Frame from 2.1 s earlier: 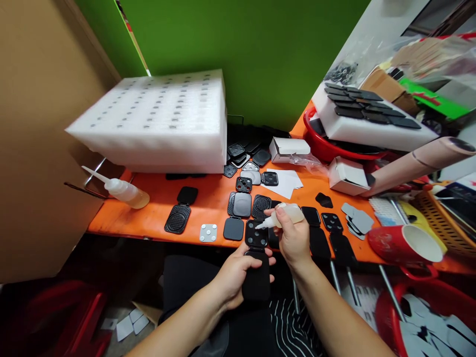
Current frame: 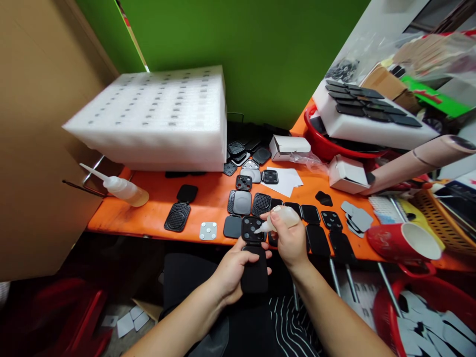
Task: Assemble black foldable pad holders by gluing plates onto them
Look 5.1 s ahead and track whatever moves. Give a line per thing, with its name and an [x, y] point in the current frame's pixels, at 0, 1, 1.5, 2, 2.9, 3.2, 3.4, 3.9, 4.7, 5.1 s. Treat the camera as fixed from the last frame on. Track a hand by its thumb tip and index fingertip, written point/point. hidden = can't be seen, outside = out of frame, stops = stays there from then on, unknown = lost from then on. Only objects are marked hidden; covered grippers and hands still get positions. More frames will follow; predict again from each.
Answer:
small white glue bottle: [281, 219] [320, 179] stops
black foldable pad holder: [254, 255] [241, 259] [167, 243] [178, 251] [189, 260] [188, 259] [185, 259] [215, 258] [221, 256] [221, 256]
square plate, grey on one side and black on the other: [208, 231] [208, 231] [208, 231] [208, 231] [209, 238] [209, 237] [209, 236] [216, 234] [223, 232] [223, 235]
left hand: [260, 259]/[260, 237] [247, 262]/[250, 244] [187, 245]/[182, 237] [190, 249]/[188, 244] [194, 248]/[198, 245] [193, 248]/[198, 245] [191, 249]/[194, 244] [220, 260]/[220, 241] [225, 245]/[227, 239] [221, 237]/[228, 238]
right hand: [272, 212]/[267, 215] [320, 171]/[320, 172] [262, 214]/[263, 206] [211, 242]/[208, 222] [214, 246]/[212, 232] [214, 244]/[213, 243] [217, 241]/[215, 242] [222, 225]/[225, 231] [229, 224]/[232, 230] [228, 226]/[235, 228]

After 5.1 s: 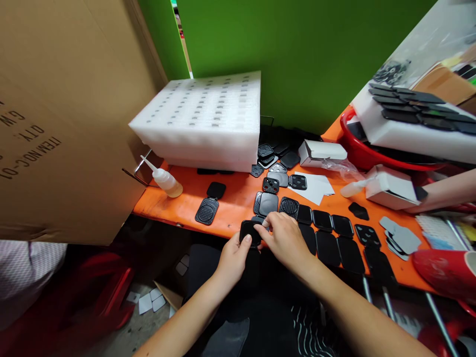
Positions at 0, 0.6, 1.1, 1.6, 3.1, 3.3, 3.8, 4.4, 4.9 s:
black foldable pad holder: [250, 253] [252, 256] [251, 261] [262, 254] [206, 208] [207, 208] [203, 205] stops
square plate, grey on one side and black on the other: [251, 233] [252, 234] [254, 236] [262, 230] [209, 192] stops
black foldable pad holder: [210, 203] [210, 203] [210, 203] [210, 203] [255, 220] [261, 221] [245, 237] [232, 203] [232, 203]
left hand: [252, 235]/[257, 237] [254, 237]/[255, 236] [254, 229]/[247, 237] [261, 231]/[259, 230] [209, 192]/[204, 192] [214, 192]/[208, 193] [213, 193]/[206, 185] [248, 216]/[249, 203] [265, 232]/[260, 209]
right hand: [258, 225]/[264, 228] [253, 228]/[254, 235] [261, 220]/[260, 241] [262, 227]/[257, 236] [265, 220]/[260, 210] [281, 214]/[275, 208] [269, 230]/[261, 230] [270, 221]/[266, 214] [269, 199]/[274, 184]

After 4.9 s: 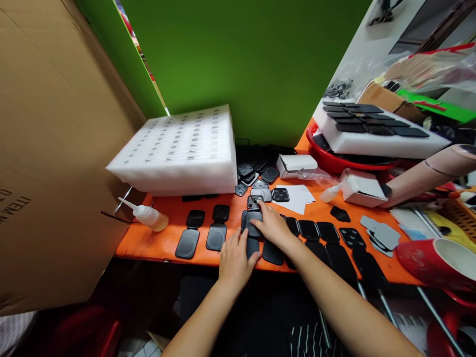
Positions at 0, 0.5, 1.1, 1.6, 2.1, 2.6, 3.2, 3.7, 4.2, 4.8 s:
black foldable pad holder: [254, 216] [308, 217] [246, 246] [247, 239] [251, 240] [261, 239] [200, 157] [209, 147] stops
black foldable pad holder: [362, 256] [362, 256] [362, 256] [362, 256] [362, 256] [362, 256] [362, 252] [362, 255] [362, 251] [303, 265]
left hand: [255, 253]/[246, 230] [245, 252]/[243, 236] [252, 252]/[251, 244] [251, 248]/[250, 238] [255, 255]/[255, 240] [265, 253]/[262, 237] [211, 177]/[189, 155] [206, 150]/[195, 138] unknown
right hand: [254, 218]/[256, 202] [314, 212]/[319, 204] [268, 250]/[264, 238] [286, 214]/[282, 212] [275, 245]/[269, 239] [297, 259]/[288, 256] [357, 258]/[371, 249] [377, 257]/[368, 249] [378, 251]/[368, 247] [316, 257]/[303, 251]

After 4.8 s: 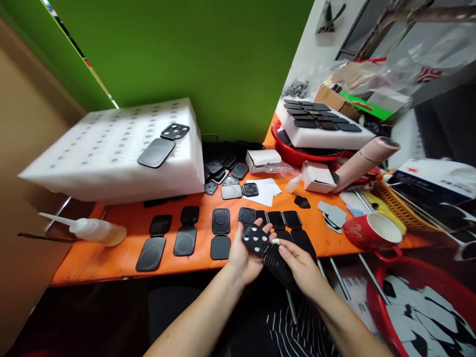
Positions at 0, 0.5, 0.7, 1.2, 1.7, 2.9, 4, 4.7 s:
black foldable pad holder: [269, 255] [248, 261] [248, 258] [253, 239] [226, 221] [232, 223] hidden hidden
square plate, grey on one side and black on the other: [254, 240] [234, 248] [227, 248] [217, 247] [198, 259] [206, 256] [233, 257] [229, 254]
left hand: [242, 221]/[261, 219] [226, 229]/[239, 233] [219, 231]/[231, 234] [203, 231]/[223, 230] [186, 233]/[218, 235] [194, 233]/[226, 231] [226, 235]/[244, 234] [214, 236]/[232, 236]
right hand: [279, 246]/[269, 242] [255, 250]/[250, 246] [250, 249]/[246, 247] [255, 239]/[252, 226] [231, 220]/[228, 220] [236, 240]/[237, 244] [375, 173]/[382, 169] [246, 264]/[238, 263]

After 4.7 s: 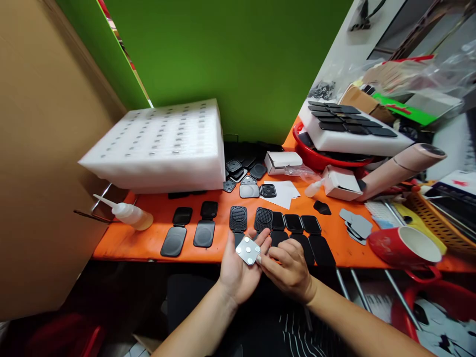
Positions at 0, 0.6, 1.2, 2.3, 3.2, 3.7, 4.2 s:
small white glue bottle: [314, 187] [314, 187] [314, 187] [314, 187] [303, 202] [285, 232] [284, 232]
black foldable pad holder: [206, 225] [206, 225] [206, 224] [244, 250] [268, 273] stops
square plate, grey on one side and black on the other: [248, 250] [234, 255] [173, 261] [225, 263] [255, 284] stops
left hand: [234, 231]/[252, 233] [221, 238]/[239, 237] [155, 251]/[177, 241] [219, 237]/[237, 249] [250, 258]/[268, 273] stops
right hand: [265, 261]/[258, 259] [249, 263]/[242, 260] [209, 245]/[208, 234] [240, 214]/[244, 223] [304, 196]/[304, 196] [278, 224]/[280, 227] [275, 225]/[277, 227]

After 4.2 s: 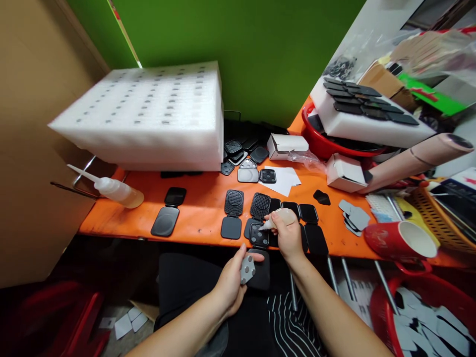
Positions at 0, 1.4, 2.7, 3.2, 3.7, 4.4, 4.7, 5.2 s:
small white glue bottle: [280, 219] [296, 219] [327, 178] stops
black foldable pad holder: [260, 258] [260, 256] [261, 228] [269, 234] [260, 251] [259, 255] stops
square plate, grey on one side and black on the other: [248, 269] [248, 268] [244, 241] [252, 250] [279, 222] [259, 231] stops
left hand: [245, 244]/[261, 259] [246, 245]/[260, 258] [237, 219]/[257, 227] [240, 222]/[267, 233] [265, 247]/[258, 225] [267, 254]/[263, 231] [267, 255]/[263, 230] [261, 239]/[260, 230]
right hand: [272, 212]/[273, 214] [291, 210]/[290, 212] [292, 229]/[291, 226] [272, 253]/[263, 252] [288, 219]/[288, 226] [267, 224]/[270, 232] stops

